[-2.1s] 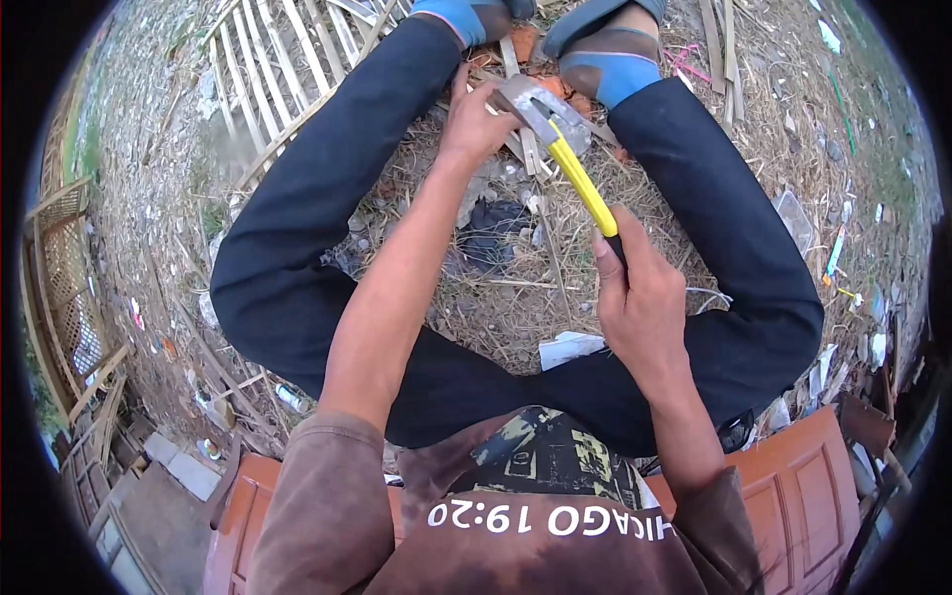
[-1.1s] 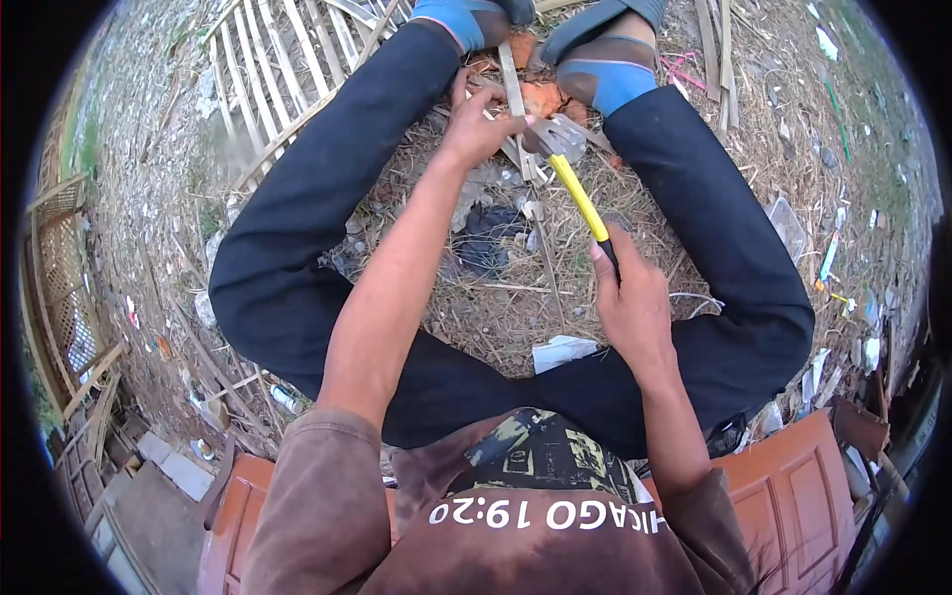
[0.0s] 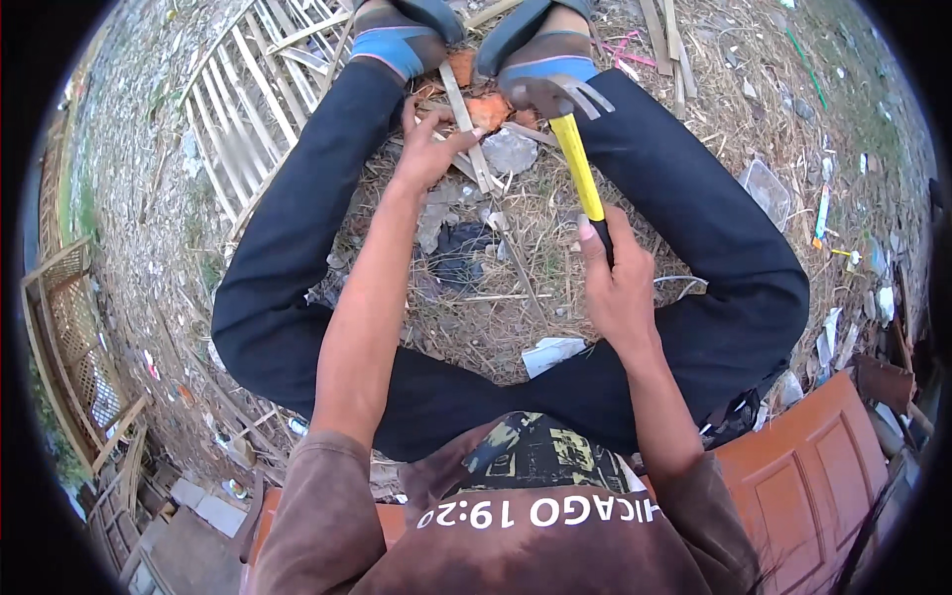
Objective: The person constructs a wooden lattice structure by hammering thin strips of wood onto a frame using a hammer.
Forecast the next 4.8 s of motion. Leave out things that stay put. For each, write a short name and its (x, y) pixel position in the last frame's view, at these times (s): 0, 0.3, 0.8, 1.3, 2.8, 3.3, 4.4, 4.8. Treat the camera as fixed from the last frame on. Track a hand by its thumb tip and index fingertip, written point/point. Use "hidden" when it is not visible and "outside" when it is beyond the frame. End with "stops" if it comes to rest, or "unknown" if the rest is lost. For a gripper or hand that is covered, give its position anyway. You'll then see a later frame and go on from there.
claw hammer with yellow and black handle: (579, 168) (602, 189) (583, 186) (568, 185) (517, 202) (539, 183) (514, 220) (521, 212)
star-shaped frame of wooden strips: (452, 89) (445, 79) (433, 74) (436, 78) (462, 89) (454, 90) (455, 95) (458, 98)
left hand: (480, 137)/(459, 121) (477, 131)/(454, 135) (457, 131)/(446, 121) (452, 121)/(452, 126) (489, 140)/(439, 99) (478, 140)/(437, 101) (484, 138)/(437, 96) (484, 136)/(437, 92)
right hand: (582, 229)/(588, 216) (602, 240)/(606, 233) (590, 241)/(591, 237) (570, 246)/(580, 229) (560, 244)/(561, 207) (553, 250)/(559, 231) (534, 262)/(543, 250) (533, 266)/(541, 246)

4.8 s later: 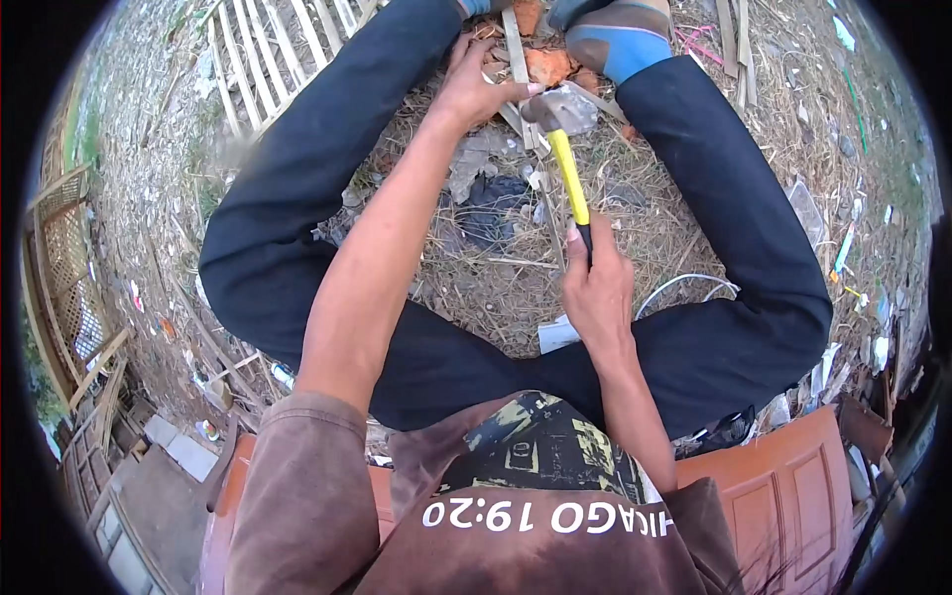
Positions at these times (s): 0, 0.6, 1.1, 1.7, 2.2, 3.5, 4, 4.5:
claw hammer with yellow and black handle: (570, 177) (591, 177) (594, 180) (603, 174) (569, 182) (578, 172) (570, 157) (642, 160)
star-shaped frame of wooden strips: (515, 48) (521, 55) (520, 58) (522, 65) (519, 65) (526, 107) (521, 53) (512, 37)
left hand: (536, 92)/(491, 38) (529, 90)/(490, 39) (533, 89)/(493, 39) (535, 85)/(500, 36) (529, 88)/(490, 38) (530, 89)/(502, 39) (525, 93)/(506, 50) (531, 85)/(501, 51)
right hand: (573, 236)/(584, 218) (575, 237)/(586, 216) (586, 235)/(599, 212) (586, 232)/(602, 209) (575, 233)/(591, 205) (575, 224)/(586, 188) (579, 212)/(590, 181) (625, 207)/(633, 188)

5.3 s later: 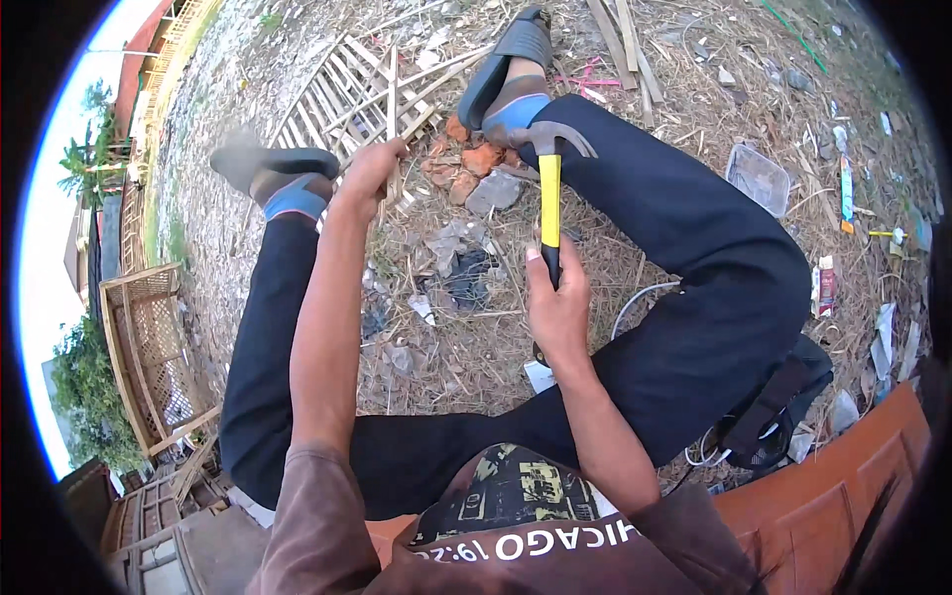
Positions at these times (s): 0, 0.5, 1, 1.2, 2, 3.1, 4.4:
claw hammer with yellow and black handle: (550, 201) (511, 218) (539, 216) (537, 219) (524, 232) (474, 263) (464, 283)
star-shaped frame of wooden strips: (393, 101) (384, 108) (283, 88) (273, 106) (333, 139) (365, 161) (328, 151)
left hand: (400, 151)/(400, 162) (402, 166)/(398, 174) (297, 184)/(297, 178) (288, 182)/(291, 175) (361, 200)/(367, 173) (419, 213)/(408, 208) (366, 180)/(371, 183)
right hand: (529, 253)/(534, 244) (495, 271)/(503, 261) (519, 263)/(524, 258) (521, 266)/(528, 258) (515, 277)/(523, 259) (492, 287)/(496, 268) (488, 296)/(463, 267)

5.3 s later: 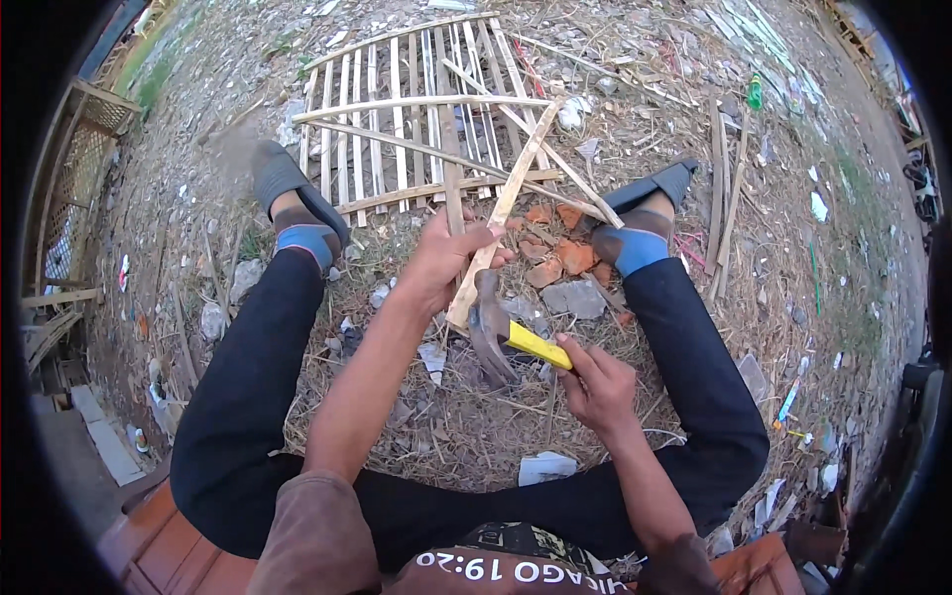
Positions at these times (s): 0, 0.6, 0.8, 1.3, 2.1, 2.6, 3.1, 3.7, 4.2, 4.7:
claw hammer with yellow and black handle: (537, 347) (574, 326) (575, 305) (567, 310) (574, 323) (574, 323) (574, 325) (527, 391) (567, 358) (555, 194)
star-shaped frame of wooden strips: (464, 141) (421, 59) (412, 33) outside (528, 178) (470, 164) (454, 201) (451, 230) stops
left hand: (499, 226)/(481, 216) (457, 195)/(427, 170) (444, 182)/(413, 156) (409, 133)/(396, 96) (380, 191)/(402, 172) (335, 150)/(364, 135) (333, 174)/(362, 158) (341, 206)/(372, 174) (490, 156)/(461, 143) (487, 162)/(476, 165)
right hand: (562, 373)/(557, 340) (578, 358)/(589, 333) (591, 356)/(603, 327) (583, 343)/(596, 315) (499, 330)/(513, 302) (412, 310)/(433, 286) (583, 375)/(603, 349) (569, 449)/(537, 433) (580, 406)/(590, 369) (583, 96)/(583, 119)

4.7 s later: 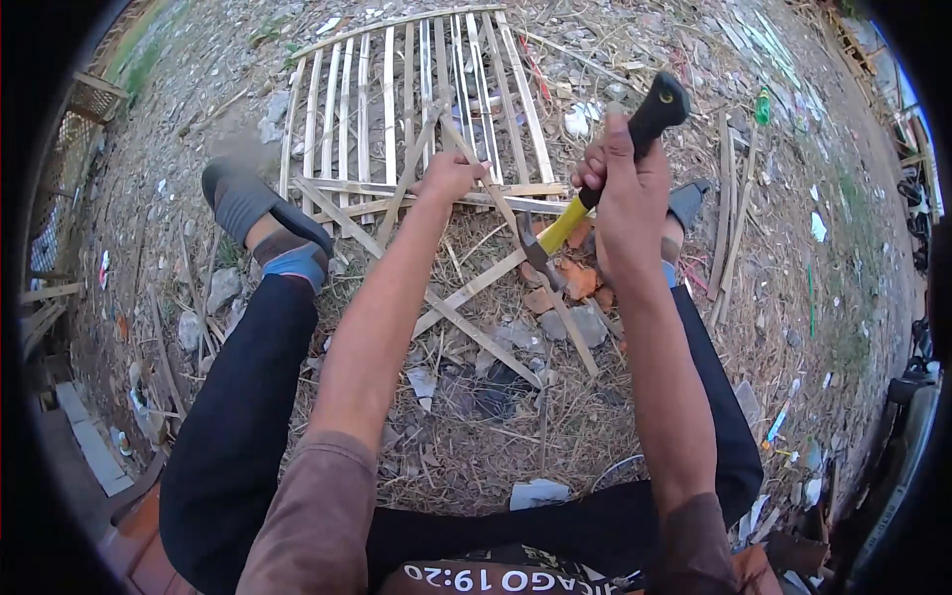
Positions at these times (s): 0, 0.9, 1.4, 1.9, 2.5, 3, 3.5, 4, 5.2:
claw hammer with yellow and black handle: (568, 222) (539, 176) (536, 202) (533, 206) (631, 251) (704, 350) (679, 353) (664, 354) (658, 355)
left hand: (487, 170)/(475, 172) (488, 173)/(478, 180) (494, 177)/(478, 178) (489, 175)/(477, 174) (475, 166)/(462, 153) (520, 222)/(523, 217) (519, 220)/(532, 210) (527, 216)/(530, 214) (515, 214)/(514, 208)
right hand: (616, 116)/(611, 142) (581, 80)/(575, 104) (584, 123)/(574, 142) (578, 149)/(571, 174) (737, 245)/(713, 283) (793, 366)/(768, 391) (757, 356)/(741, 377) (737, 347)/(724, 370) (723, 340)/(715, 365)

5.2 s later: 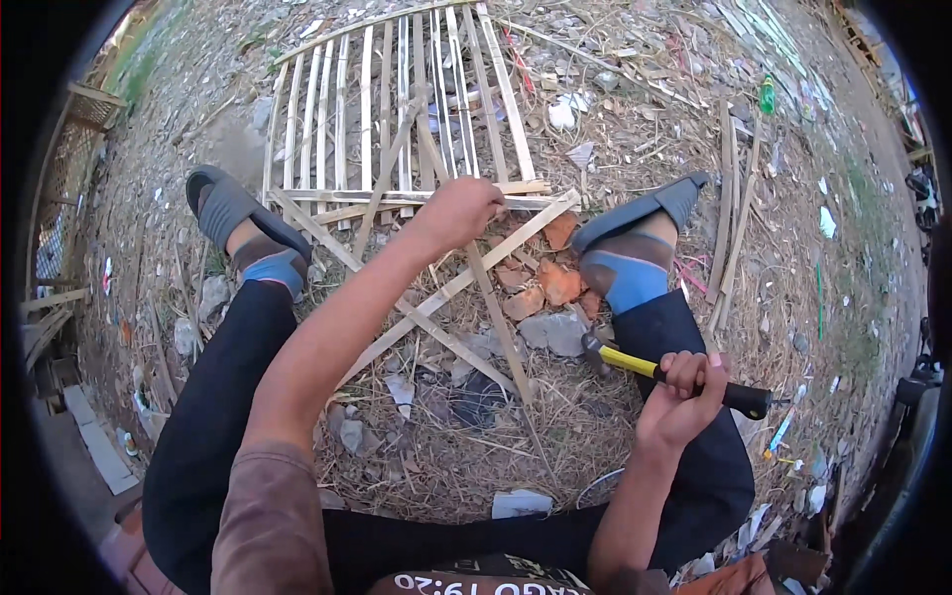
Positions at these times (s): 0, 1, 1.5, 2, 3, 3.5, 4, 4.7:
left hand: (494, 214)/(493, 207) (512, 225)/(512, 227) (514, 229)/(517, 230) (505, 230)/(505, 230) (471, 210)/(473, 201) (499, 232)/(510, 224) (495, 230)/(500, 225) (492, 227)/(499, 228)

